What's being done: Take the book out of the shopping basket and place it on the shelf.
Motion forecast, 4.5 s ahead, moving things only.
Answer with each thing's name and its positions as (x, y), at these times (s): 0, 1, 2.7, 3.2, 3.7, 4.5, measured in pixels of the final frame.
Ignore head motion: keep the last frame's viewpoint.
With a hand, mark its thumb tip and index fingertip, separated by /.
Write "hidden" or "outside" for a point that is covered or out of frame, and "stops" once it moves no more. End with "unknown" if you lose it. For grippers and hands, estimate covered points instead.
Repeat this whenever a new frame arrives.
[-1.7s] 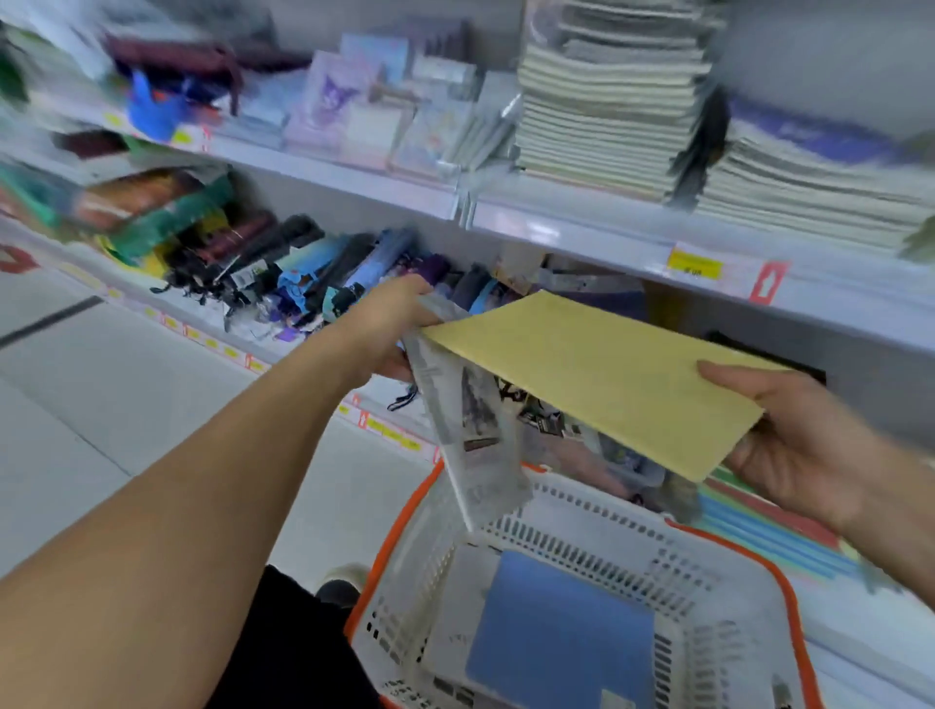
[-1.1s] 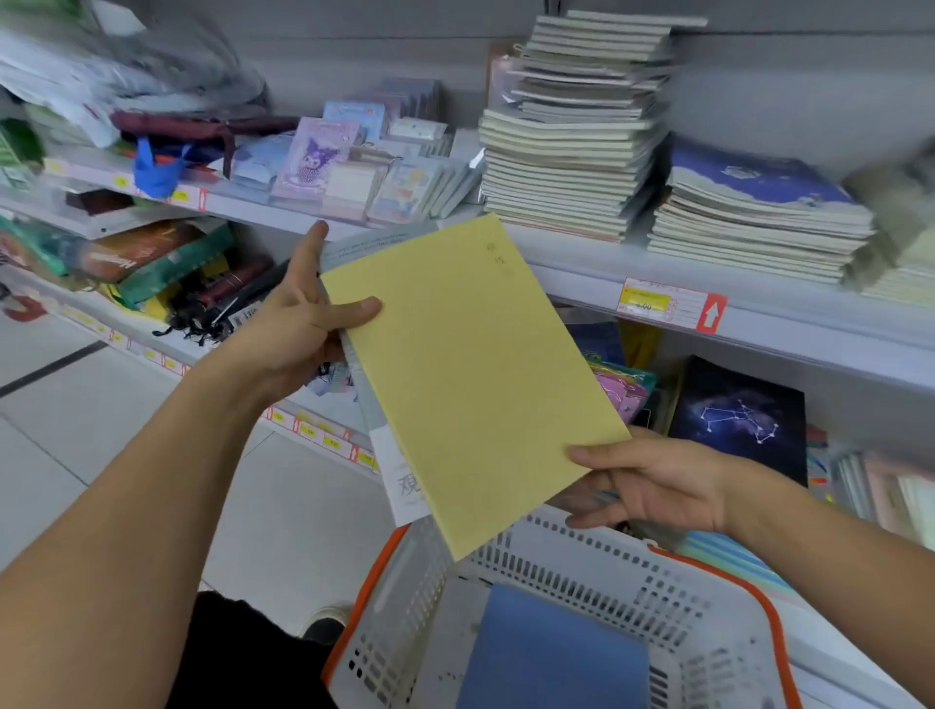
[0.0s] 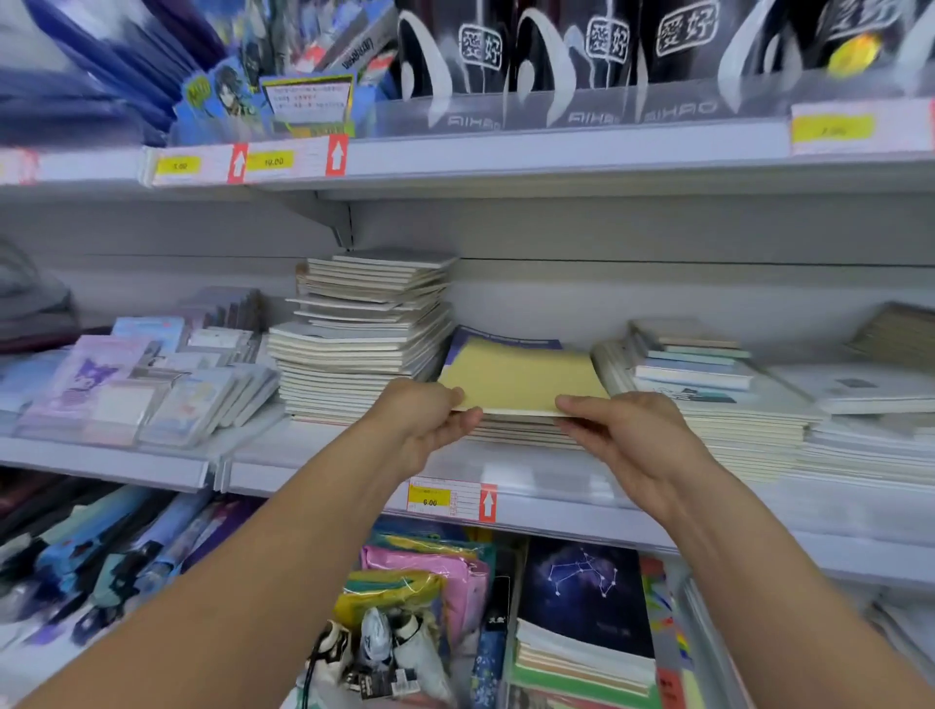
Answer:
blue-bordered cartoon notebook: outside outside hidden outside outside (347, 327)
white notebook with small orange drawings: outside outside hidden outside (299, 672) (328, 554)
left hand: (457, 399)/(453, 396) (336, 706)/(335, 694) unknown
right hand: (559, 405)/(572, 400) (384, 626)/(418, 662) unknown

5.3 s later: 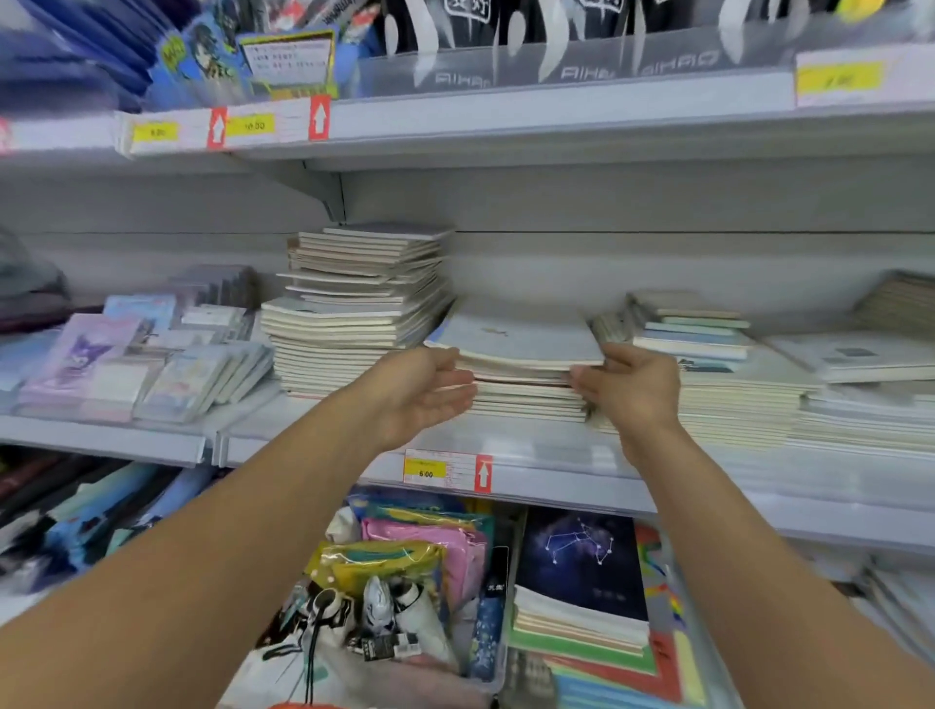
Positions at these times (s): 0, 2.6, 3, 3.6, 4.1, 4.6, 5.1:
white notebook with small orange drawings: (519, 333) hidden hidden hidden (498, 344) (498, 344) hidden
grey notebook with brown photo cover: hidden hidden hidden outside (99, 691) (131, 611) (335, 335)
light blue cloud notebook: outside outside outside outside (250, 633) (258, 568) (424, 440)
right hand: (570, 375)/(593, 351) outside outside outside (362, 604)/(351, 573) (370, 578)/(366, 557) (510, 462)/(521, 408)

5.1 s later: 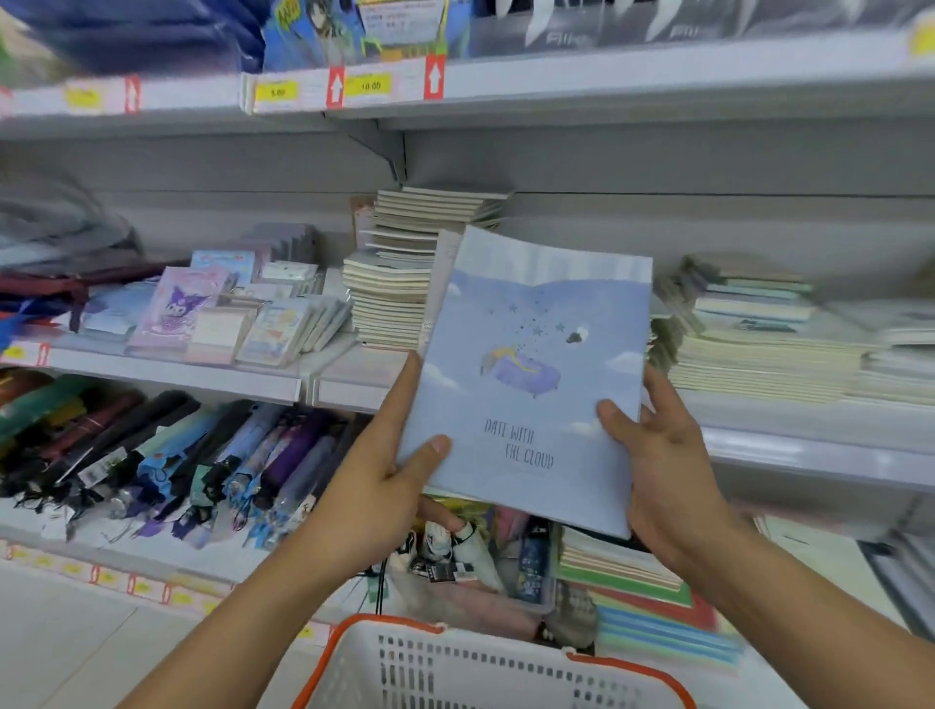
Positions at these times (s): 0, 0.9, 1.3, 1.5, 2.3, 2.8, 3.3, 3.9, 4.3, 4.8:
light blue cloud notebook: (529, 377) (614, 299) (602, 278) (591, 278) stops
pale lilac illustrated notebook: hidden hidden hidden hidden outside outside (300, 676) (295, 668) (288, 637) (365, 593)
white notebook with green spine: outside outside outside outside outside outside outside outside outside (475, 557)
left hand: (446, 438)/(415, 350) (546, 313)/(552, 293) (547, 326)/(545, 314) (518, 368)/(526, 336) unknown
right hand: (600, 400)/(609, 354) (660, 316)/(677, 312) (641, 311)/(655, 302) (661, 314)/(671, 300) outside outside outside outside outside/(456, 704) (598, 511)/(559, 490)

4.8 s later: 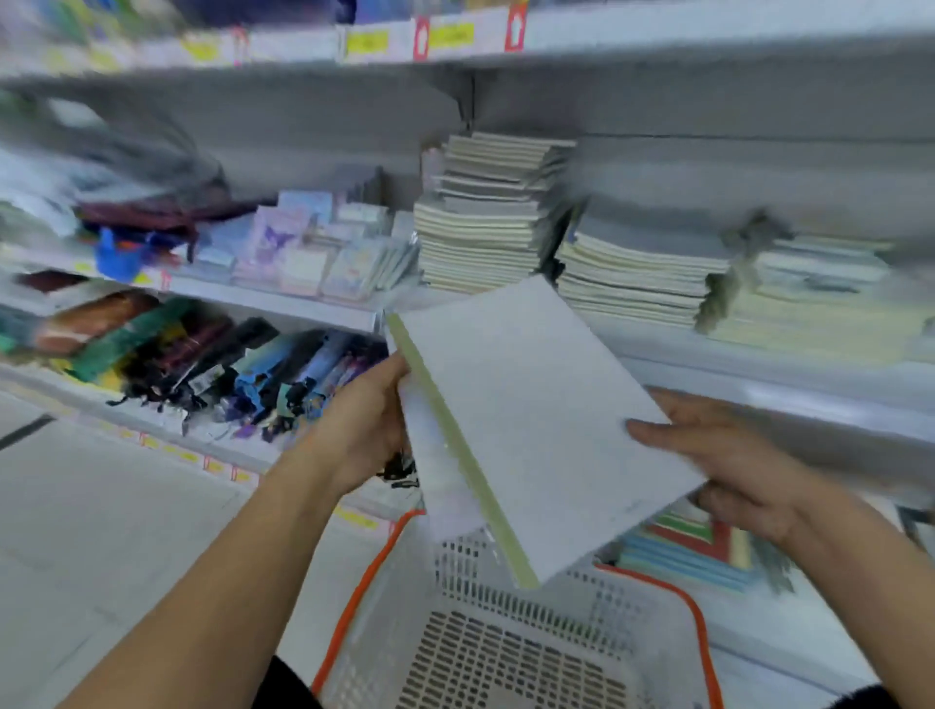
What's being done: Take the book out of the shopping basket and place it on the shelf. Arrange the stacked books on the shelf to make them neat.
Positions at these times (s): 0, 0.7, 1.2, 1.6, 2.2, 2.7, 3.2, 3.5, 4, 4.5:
white notebook with green spine: (538, 424) (713, 189) (667, 197) (656, 206) (653, 213) (668, 200) (656, 194) stops
left hand: (424, 356)/(454, 354) (613, 233)/(618, 215) (587, 206)/(577, 216) (561, 196)/(580, 236) (557, 209)/(564, 241) (626, 230)/(590, 243) (604, 269)/(581, 266) (602, 279)/(588, 262) (604, 279)/(589, 259) (572, 201)/(572, 215)
right hand: (628, 434)/(597, 417) (732, 255)/(739, 242) (703, 181)/(703, 223) (739, 174)/(675, 213) (751, 178)/(686, 222) (700, 187)/(670, 236) (650, 286)/(678, 283) (663, 290)/(703, 276) (667, 296)/(692, 278) (751, 183)/(684, 222)

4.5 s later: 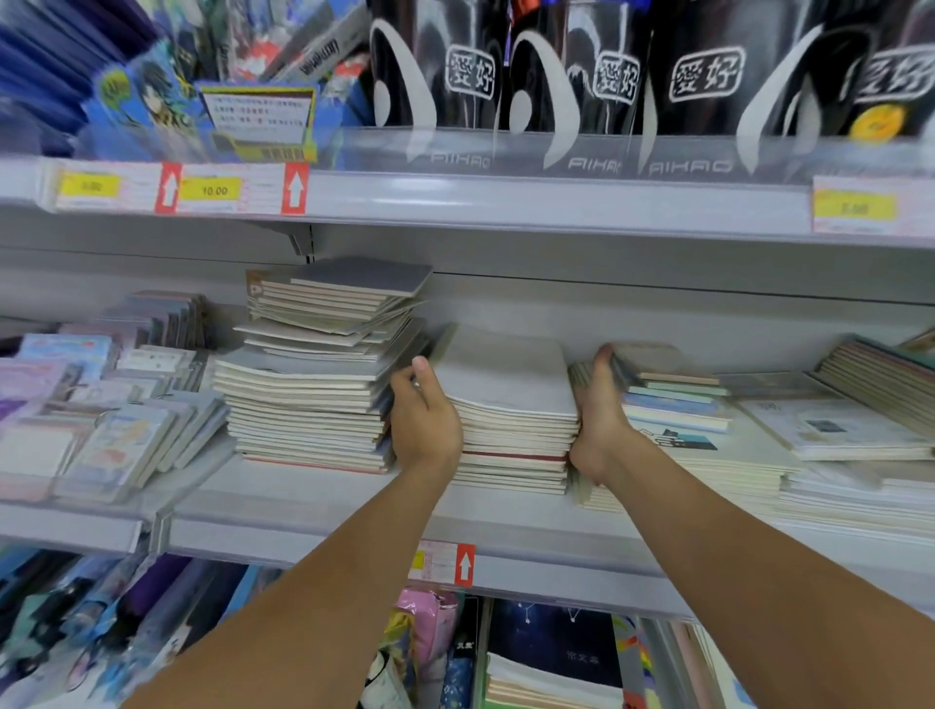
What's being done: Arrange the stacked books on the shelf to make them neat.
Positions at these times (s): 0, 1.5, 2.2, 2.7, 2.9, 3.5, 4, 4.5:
white notebook with green spine: (504, 371) (493, 372) (489, 374) stops
medium stack of notebooks: (508, 443) (487, 443) stops
left hand: (413, 361)/(419, 371) (456, 462)/(419, 411) (446, 441)/(413, 449) (457, 462)/(426, 434) (460, 471)/(427, 436) (455, 472)/(421, 446) (443, 463)/(421, 435) (436, 476)/(414, 437)
right hand: (598, 338)/(542, 372) (526, 483)/(558, 450) (530, 467)/(570, 441) (526, 487)/(560, 420) (526, 486)/(557, 419) (521, 485)/(557, 438) (528, 486)/(558, 434) (542, 474)/(565, 456)

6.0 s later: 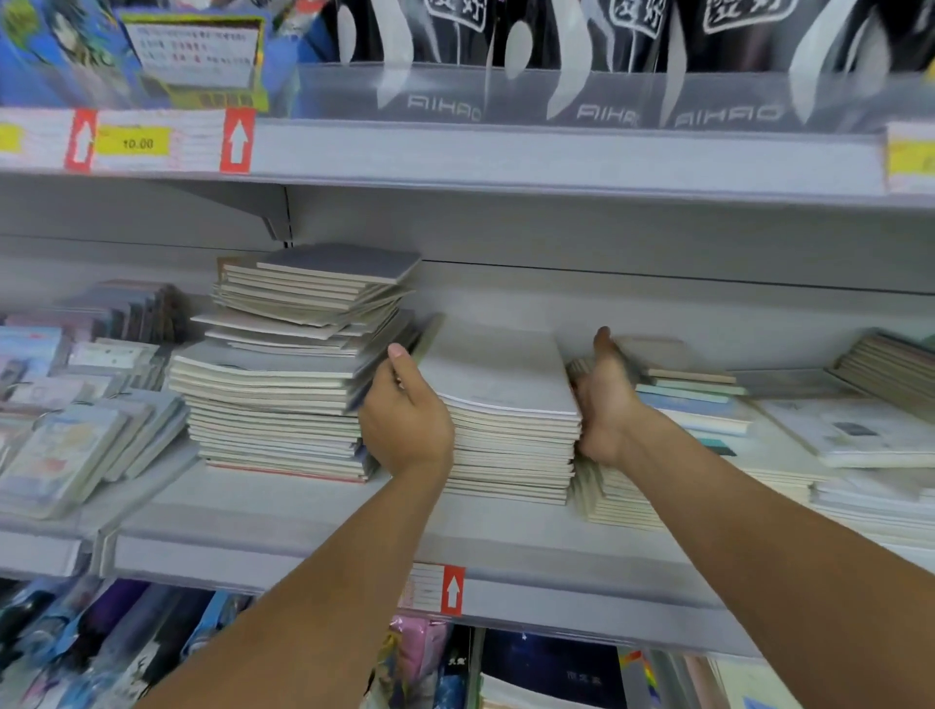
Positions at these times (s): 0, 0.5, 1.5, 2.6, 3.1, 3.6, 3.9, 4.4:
left hand: (387, 351)/(414, 362) (372, 362)/(405, 389) (382, 373)/(389, 394) (444, 390)/(425, 392) (434, 452)/(419, 404) (423, 441)/(410, 399) (428, 442)/(416, 401) (434, 458)/(402, 406)
right hand: (594, 317)/(535, 371) (611, 339)/(561, 376) (609, 331)/(540, 387) (619, 381)/(566, 404) (590, 408)/(568, 417) (552, 450)/(559, 420) (560, 463)/(555, 429) (555, 462)/(548, 431)

